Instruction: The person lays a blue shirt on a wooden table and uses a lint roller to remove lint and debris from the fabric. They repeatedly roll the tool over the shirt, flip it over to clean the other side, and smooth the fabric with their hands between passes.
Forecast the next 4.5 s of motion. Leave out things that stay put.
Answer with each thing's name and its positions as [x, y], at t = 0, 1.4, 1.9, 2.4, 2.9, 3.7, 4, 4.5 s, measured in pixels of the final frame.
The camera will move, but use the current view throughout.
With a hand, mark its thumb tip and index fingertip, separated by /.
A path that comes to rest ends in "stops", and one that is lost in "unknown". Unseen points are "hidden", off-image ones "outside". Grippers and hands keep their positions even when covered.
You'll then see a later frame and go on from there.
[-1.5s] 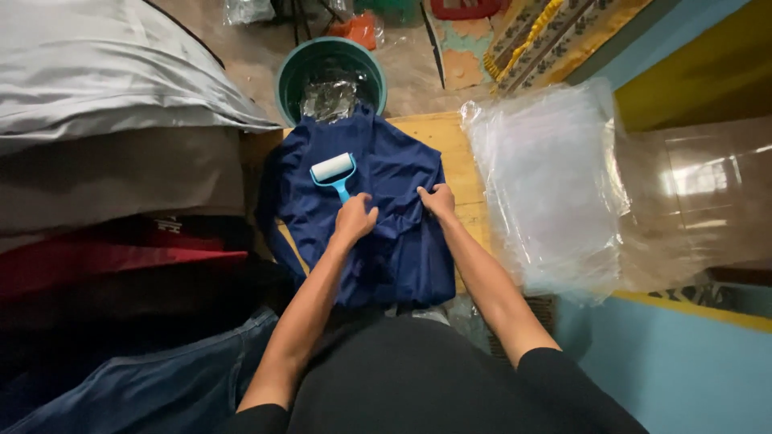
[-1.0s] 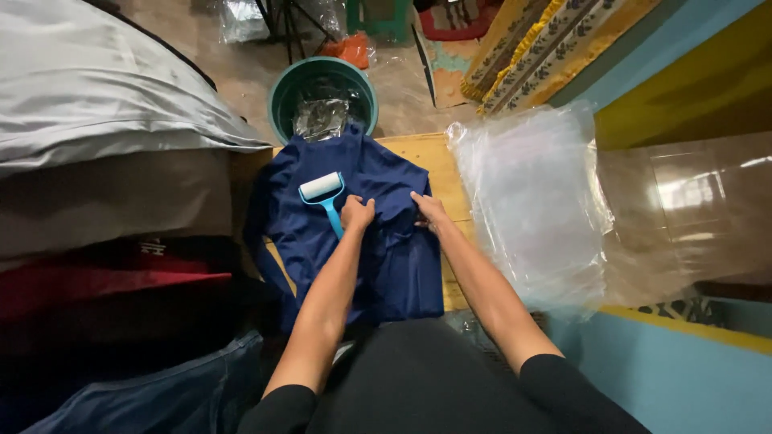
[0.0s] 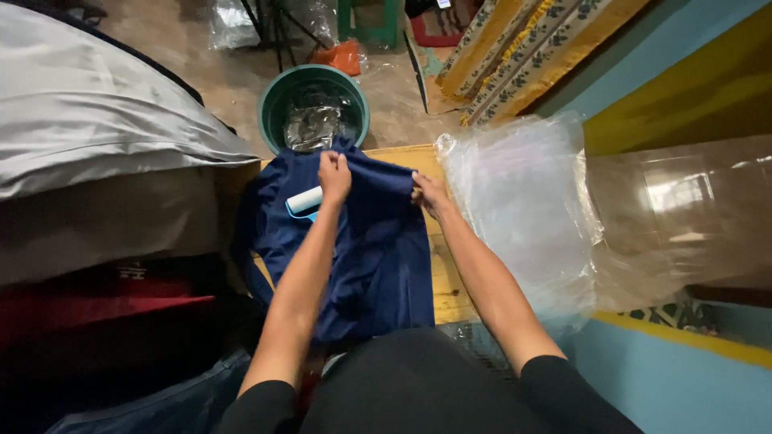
left hand: [342, 155]/[340, 155] [359, 245]/[341, 240] [364, 242]/[359, 246] [367, 222]/[346, 205] [369, 239]/[352, 237] [362, 244]/[354, 249] [379, 255]/[367, 240] [371, 264]/[363, 251]
right hand: [411, 173]/[411, 175] [381, 239]/[383, 243] [379, 237]/[381, 243] [364, 238]/[371, 240] [366, 249]/[372, 240] [391, 208]/[397, 217] [392, 194]/[392, 197] [394, 205]/[399, 213]

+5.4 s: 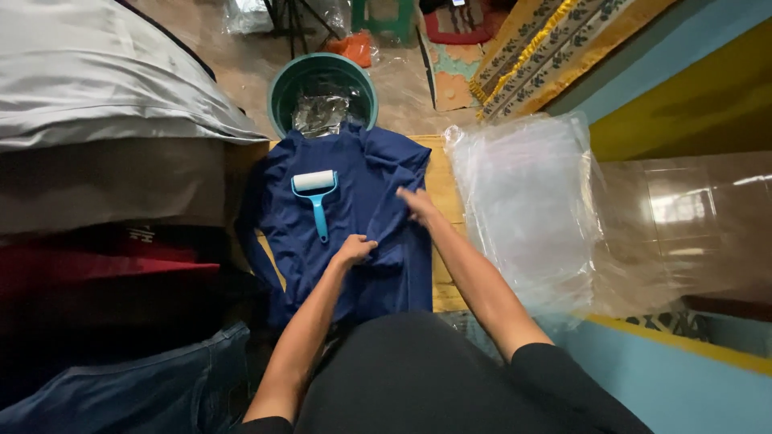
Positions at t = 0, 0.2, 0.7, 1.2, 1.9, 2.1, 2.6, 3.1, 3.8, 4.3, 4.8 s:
left hand: [379, 244]/[373, 242] [386, 253]/[384, 253] [379, 214]/[373, 212] [367, 198]/[360, 190] [367, 224]/[366, 206] [365, 234]/[364, 215] [372, 218]/[361, 200] [355, 220]/[348, 201] [328, 229]/[314, 220] [320, 230]/[308, 225] [329, 216]/[320, 219]
right hand: [397, 187]/[406, 191] [388, 213]/[396, 212] [390, 217]/[393, 214] [390, 193]/[397, 182] [382, 223]/[385, 202] [383, 228]/[387, 207] [399, 198]/[412, 184] [394, 190]/[403, 192] [395, 178]/[400, 163] [396, 183]/[393, 163] [387, 227]/[399, 221]

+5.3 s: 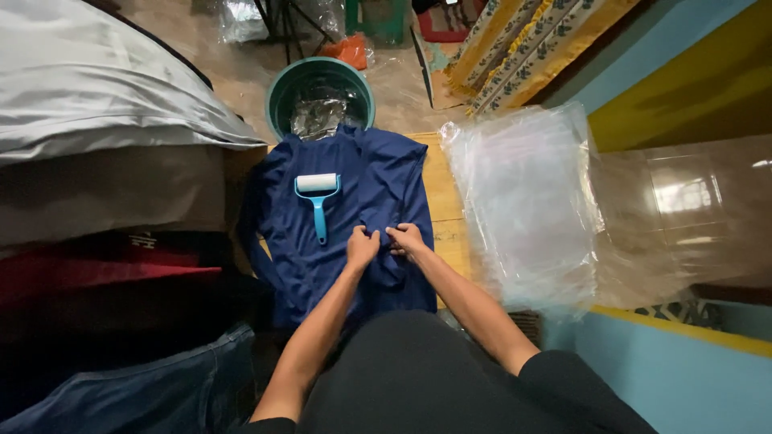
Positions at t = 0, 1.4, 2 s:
left hand: [378, 229]/[365, 226] [371, 262]/[367, 252] [334, 230]/[322, 220]
right hand: [385, 229]/[394, 229] [388, 251]/[392, 253] [390, 228]/[395, 230]

